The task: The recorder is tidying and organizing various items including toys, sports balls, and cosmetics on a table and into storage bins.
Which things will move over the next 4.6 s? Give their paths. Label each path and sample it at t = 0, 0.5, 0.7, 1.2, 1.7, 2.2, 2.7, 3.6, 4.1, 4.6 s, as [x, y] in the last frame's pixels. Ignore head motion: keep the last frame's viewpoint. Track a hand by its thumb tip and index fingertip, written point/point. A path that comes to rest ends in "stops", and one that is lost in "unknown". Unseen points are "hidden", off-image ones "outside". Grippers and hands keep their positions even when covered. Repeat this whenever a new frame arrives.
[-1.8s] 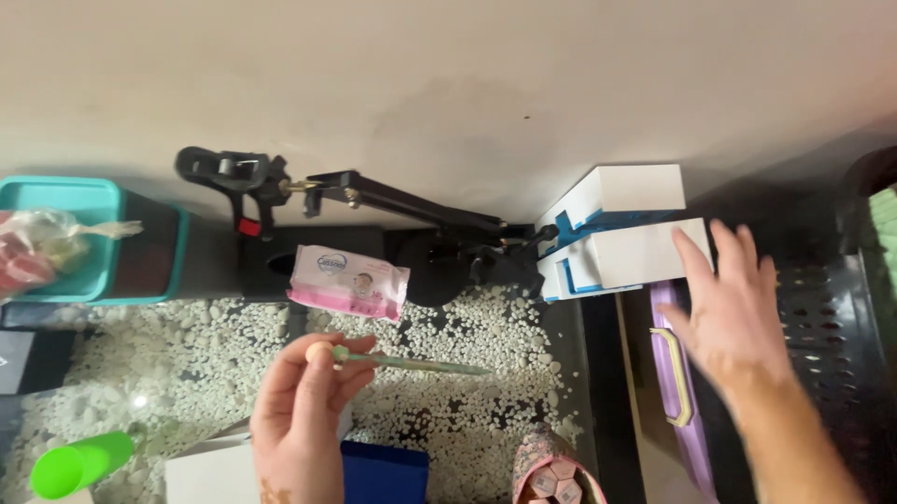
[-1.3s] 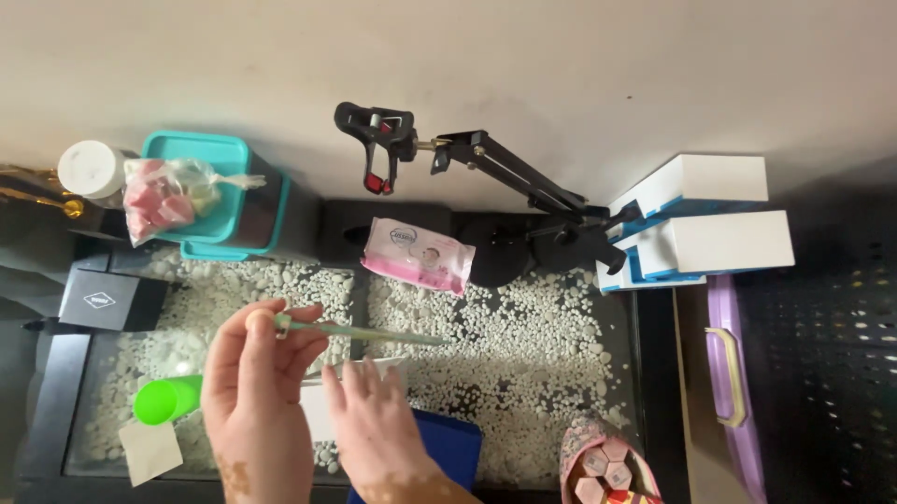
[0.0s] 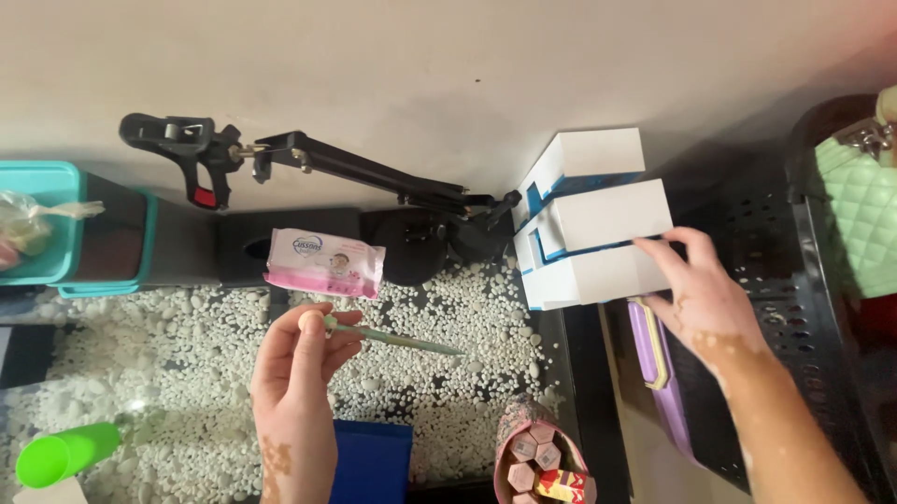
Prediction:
green pen with cartoon topper: [390, 337] [294, 451] [331, 418] [401, 355] [376, 361] [278, 320] outside [96, 417] [286, 377] [288, 399]
blue velvet box: [370, 462] [343, 481] [340, 481] [406, 393] [450, 364] [421, 341] [437, 328] stops
black watch box: [22, 354] [22, 354] [22, 354] [22, 354] [22, 354] [22, 354] [22, 354] [195, 337] [355, 367] [489, 306]
left hand: [309, 323]/[326, 309] [286, 357]/[302, 355] [303, 427]/[299, 416] [420, 358]/[397, 343] [358, 302]/[347, 320] [296, 304]/[289, 308] [11, 357]/outside [204, 387]/[169, 339] [298, 408]/[288, 361] [301, 405]/[295, 400]
right hand: [645, 313]/[634, 254] [384, 470]/[408, 423] [378, 472]/[426, 428] [484, 376]/[526, 368] [486, 379]/[480, 392] [463, 374]/[437, 378] [395, 379]/[391, 390] [265, 373]/[297, 358] [374, 398]/[412, 383] [475, 366]/[498, 360]

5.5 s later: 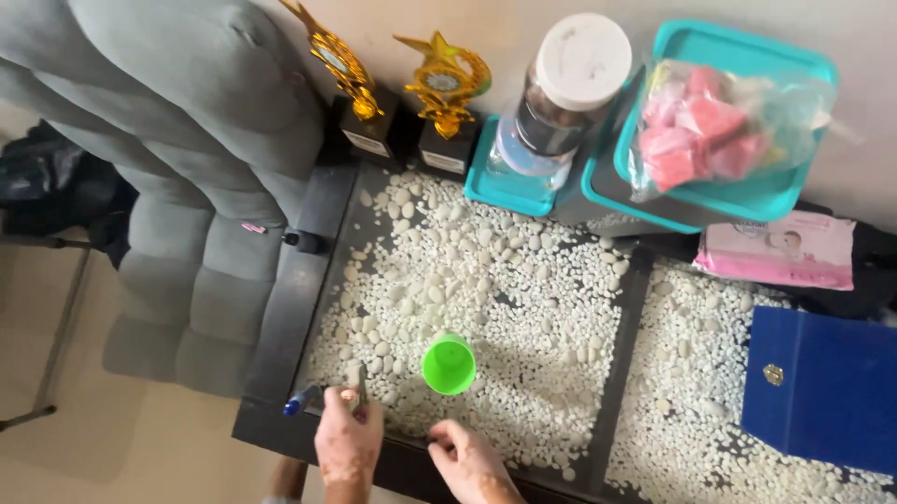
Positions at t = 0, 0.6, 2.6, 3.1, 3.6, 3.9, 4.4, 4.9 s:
green pen with cartoon topper: [349, 399] hidden [689, 451] [363, 421] [286, 379] [300, 350] [362, 327] [460, 347]
photo card with white back: [362, 385] [521, 340] outside hidden hidden hidden hidden hidden
small blue bottle: [301, 402] [301, 402] [301, 402] [301, 402] [300, 382] [328, 352] [400, 333] [604, 418]
floral pouch with pink trim: hidden hidden outside [773, 486] [785, 461] stops
small flat black object: [303, 241] [263, 235] outside hidden hidden hidden hidden hidden
left hand: [370, 401]/[349, 391] [278, 243]/[238, 223] [719, 461]/[693, 449] [382, 402]/[369, 402] [320, 371]/[289, 367] [337, 341]/[321, 348] [401, 323]/[388, 324] [508, 359]/[483, 350]
right hand: [433, 447]/[435, 433] [540, 370]/[547, 339] outside unknown

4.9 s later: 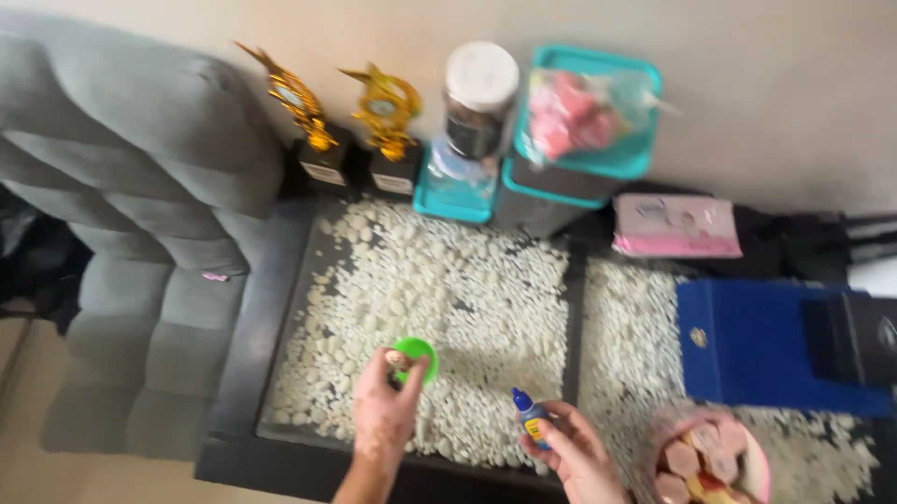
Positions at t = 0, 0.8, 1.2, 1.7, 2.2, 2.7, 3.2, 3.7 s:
green pen with cartoon topper: [395, 363] outside outside outside outside outside outside outside
small blue bottle: [533, 419] outside outside outside outside outside outside outside
left hand: [436, 366]/[415, 364] outside outside [535, 469]/[540, 466] outside outside outside outside/[479, 503]
right hand: [547, 428]/[540, 407] outside outside outside outside outside outside outside

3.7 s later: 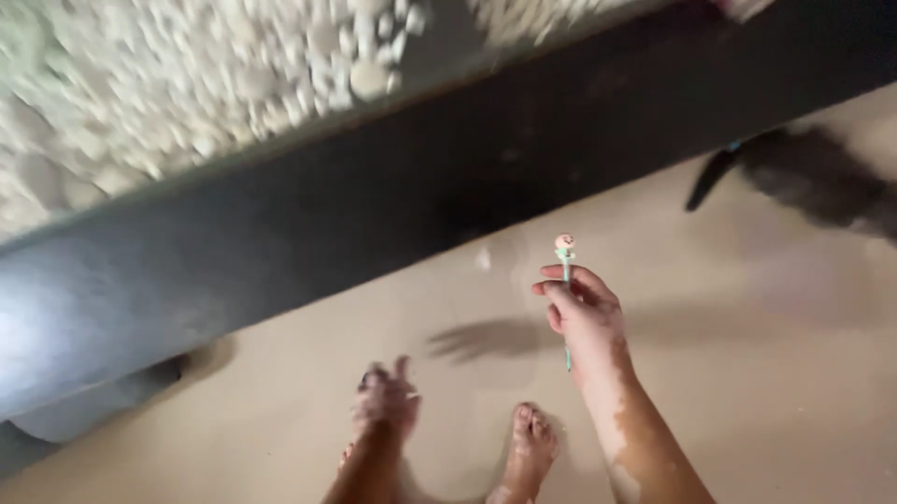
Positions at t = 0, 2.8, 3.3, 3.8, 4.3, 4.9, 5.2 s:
green pen with cartoon topper: [566, 291] hidden outside outside outside outside outside

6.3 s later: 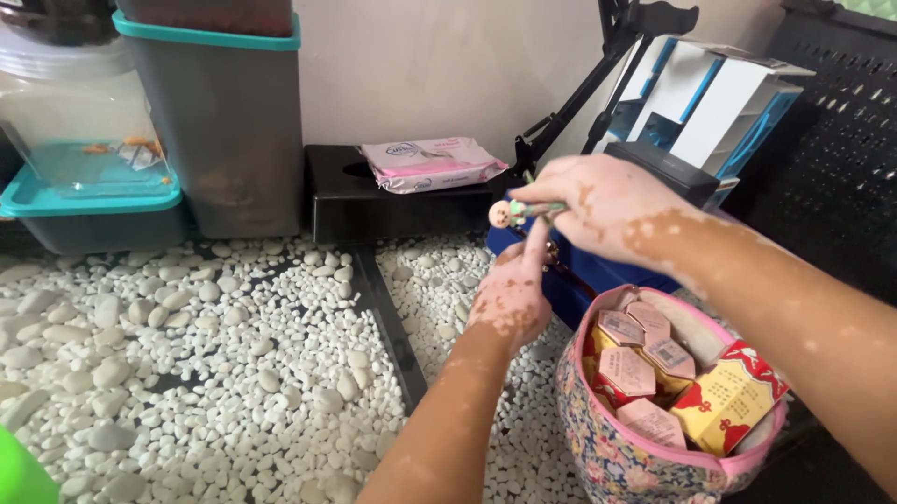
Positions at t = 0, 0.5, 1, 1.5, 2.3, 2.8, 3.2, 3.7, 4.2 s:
green pen with cartoon topper: [547, 209] [585, 254] [601, 228] [622, 230] [630, 201] [670, 195] [771, 294] [688, 314] [874, 426]
blue velvet box: [582, 263] [575, 240] [580, 244] [588, 245] [610, 248] [613, 238] stops
floral pouch with pink trim: [666, 399] [666, 399] [666, 399] [666, 399] [666, 399] [666, 399] [666, 399] [626, 382] [707, 426]
red and yellow hexagonal box: [729, 399] [729, 399] [729, 399] [729, 399] [729, 399] [729, 399] [729, 399] [691, 357] [826, 499]
left hand: [530, 296]/[540, 214] [540, 287]/[531, 204] [554, 313]/[521, 245] [539, 269]/[539, 264] [502, 282]/[529, 229] [496, 289]/[498, 287] [496, 259]/[506, 244] [613, 343]/[596, 302] outside
right hand: [555, 216]/[531, 195] [579, 269]/[575, 270] [591, 269]/[565, 244] [602, 260]/[572, 228] [600, 225]/[600, 197] [648, 223]/[651, 215] [725, 310]/[762, 355] [672, 347]/[705, 309] [772, 443]/[772, 406]

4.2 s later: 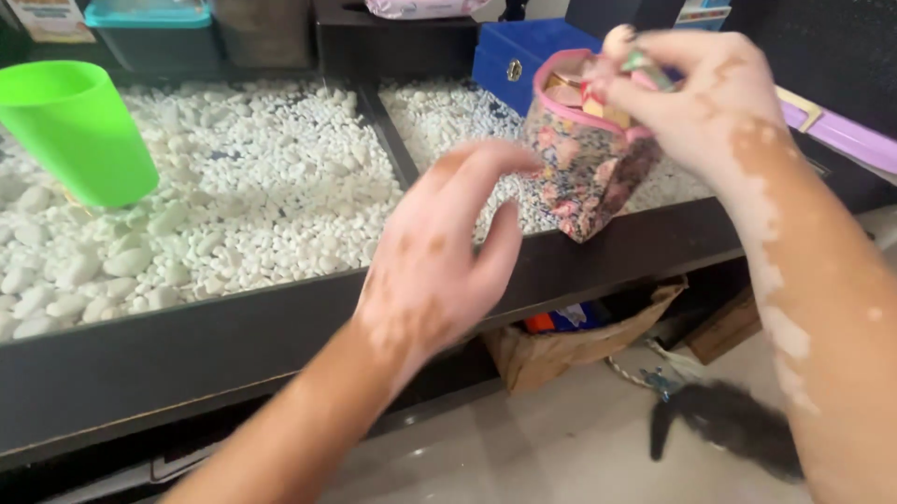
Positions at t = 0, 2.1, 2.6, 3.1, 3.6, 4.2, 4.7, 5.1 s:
green pen with cartoon topper: [648, 67] [685, 174] stops
red and yellow hexagonal box: [605, 101] [591, 65] stops
black cosmetic tube: hidden hidden [372, 170] [372, 170] [372, 170] [372, 170] [361, 152] outside
white flat packet: hidden hidden hidden [344, 228] [277, 117] hidden hidden hidden

